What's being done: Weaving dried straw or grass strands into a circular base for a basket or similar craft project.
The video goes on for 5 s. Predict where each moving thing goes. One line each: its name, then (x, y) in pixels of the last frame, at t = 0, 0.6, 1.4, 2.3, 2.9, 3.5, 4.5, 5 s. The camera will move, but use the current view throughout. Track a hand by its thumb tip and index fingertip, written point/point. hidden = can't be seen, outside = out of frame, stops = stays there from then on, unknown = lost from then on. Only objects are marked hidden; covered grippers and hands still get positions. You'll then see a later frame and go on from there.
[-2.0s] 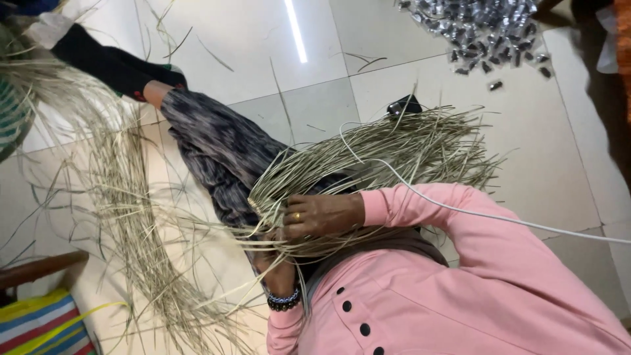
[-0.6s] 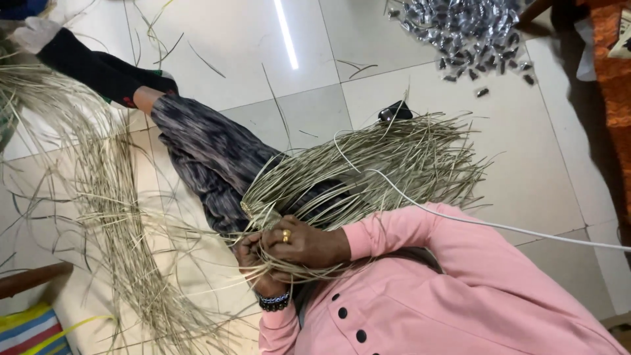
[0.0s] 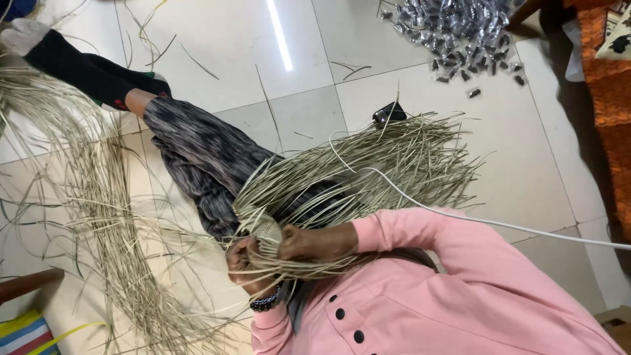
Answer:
partly woven straw basket with long loose strands: (281, 215) (278, 220) (282, 212) (283, 208) (283, 195) (273, 200) (279, 201) (280, 196)
left hand: (255, 240)/(251, 241) (242, 229)/(240, 234) (267, 235)/(264, 222) (162, 294)/(189, 273) (279, 224)/(274, 220) (267, 221)/(274, 229) (277, 223)/(275, 218) (270, 227)/(274, 230)
right hand: (295, 276)/(290, 270) (422, 154)/(425, 153) (302, 268)/(278, 250) (279, 241)/(285, 239) (288, 233)/(292, 229) (285, 212)/(281, 211) (287, 248)/(282, 247) (295, 251)/(280, 249)

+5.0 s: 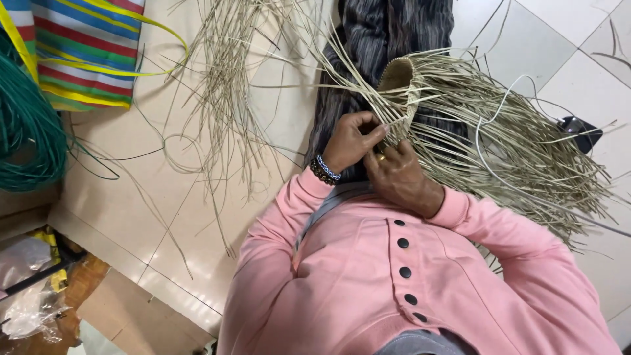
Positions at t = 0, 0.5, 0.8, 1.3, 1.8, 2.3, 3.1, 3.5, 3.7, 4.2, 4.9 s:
partly woven straw basket with long loose strands: (420, 108) (417, 100) (415, 98) (416, 95) (417, 95) (416, 94) (415, 95) (416, 92) (415, 94) (414, 94) (420, 99)
left hand: (387, 125)/(384, 131) (384, 129)/(385, 132) (387, 129)/(389, 130) (366, 131)/(373, 120) (261, 100)/(255, 89) (382, 132)/(380, 127) (383, 124)/(389, 125) (384, 126)/(390, 121) (381, 121)/(388, 118) (386, 130)/(391, 123) (392, 138)/(395, 134)
right hand: (373, 165)/(365, 150) (415, 128)/(400, 113) (411, 126)/(394, 125) (398, 122)/(395, 121) (399, 124)/(398, 117) (395, 118)/(397, 117) (393, 138)/(391, 134) (390, 127)/(391, 119) (387, 140)/(390, 136) (388, 124)/(385, 116) (388, 130)/(390, 116)

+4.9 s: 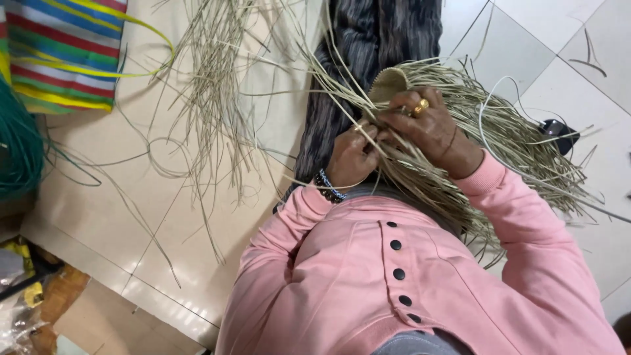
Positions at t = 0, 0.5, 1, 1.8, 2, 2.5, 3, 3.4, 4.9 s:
partly woven straw basket with long loose strands: (410, 101) (408, 111) (409, 111) (405, 100) (397, 103) (395, 99) (394, 101) (398, 101) (399, 106)
left hand: (383, 139)/(386, 135) (377, 142)/(379, 130) (367, 136)/(374, 134) (374, 136)/(371, 131) (376, 130)/(376, 122) (379, 133)/(377, 125) (375, 119)/(374, 122) (382, 115)/(373, 110) (382, 119)/(368, 105)
right hand: (379, 131)/(381, 118) (387, 148)/(386, 143) (384, 149)/(385, 145) (386, 127)/(383, 121) (384, 139)/(381, 137) (372, 119)/(374, 115) (382, 142)/(382, 141) (369, 162)/(368, 127) unknown

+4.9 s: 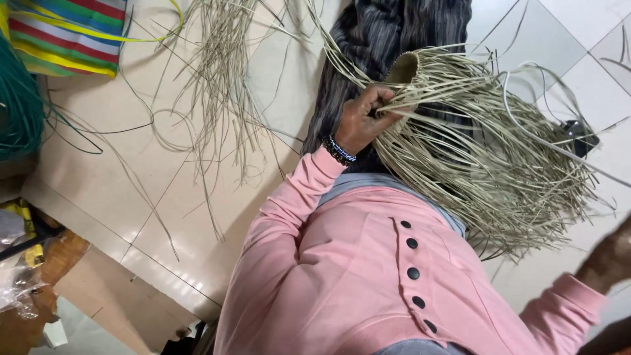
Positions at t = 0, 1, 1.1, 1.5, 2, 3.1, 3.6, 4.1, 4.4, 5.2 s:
left hand: (404, 115)/(392, 100) (283, 49)/(307, 65) (338, 104)/(354, 110) (381, 127)/(386, 132) (387, 115)/(397, 118) (410, 107)/(403, 95) (361, 111)/(360, 89) (394, 111)/(376, 115) (392, 113)/(385, 122) (399, 117)/(401, 118)

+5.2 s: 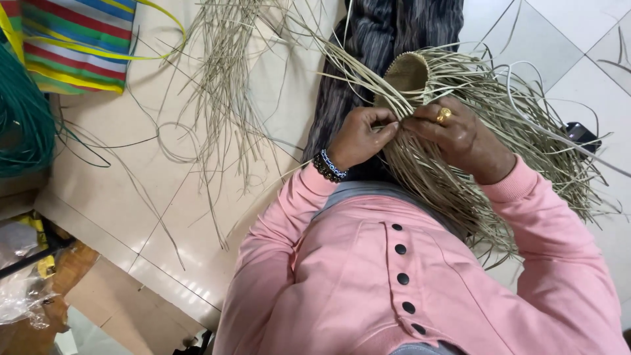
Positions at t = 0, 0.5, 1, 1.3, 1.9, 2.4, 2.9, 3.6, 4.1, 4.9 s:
left hand: (396, 123)/(399, 124) (396, 122)/(396, 112) (397, 125)/(399, 128) (394, 121)/(402, 120) (391, 129)/(399, 127) (406, 130)/(411, 123) (405, 131)/(410, 126) (396, 138)/(410, 120) (398, 133)/(405, 124) (400, 127)/(391, 106)
right hand: (413, 127)/(409, 125) (410, 127)/(403, 122) (409, 129)/(410, 121) (408, 143)/(401, 137) (406, 133)/(405, 127) (406, 122)/(411, 119) (416, 126)/(415, 131) (412, 136)/(413, 139) (401, 125)/(404, 119) (412, 114)/(409, 109)

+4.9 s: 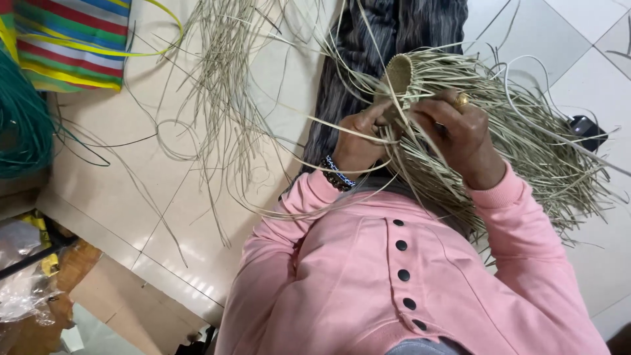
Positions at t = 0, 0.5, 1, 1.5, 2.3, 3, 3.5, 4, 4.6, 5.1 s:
partly woven straw basket with long loose strands: (418, 99) (418, 99) (416, 97) (417, 97) (415, 103) (422, 104) (427, 105) (429, 111) stops
left hand: (403, 125)/(394, 103) (403, 128)/(386, 112) (399, 118)/(394, 118) (402, 110)/(387, 107) (397, 85)/(392, 92) unknown
right hand: (415, 112)/(412, 107) (415, 116)/(407, 112) (411, 125)/(395, 114) (407, 120)/(409, 117) (396, 161)/(401, 154) (568, 216)/(544, 219) (469, 186)/(452, 189) (425, 134)/(424, 127) (374, 170)/(371, 160) (366, 178)/(366, 171)

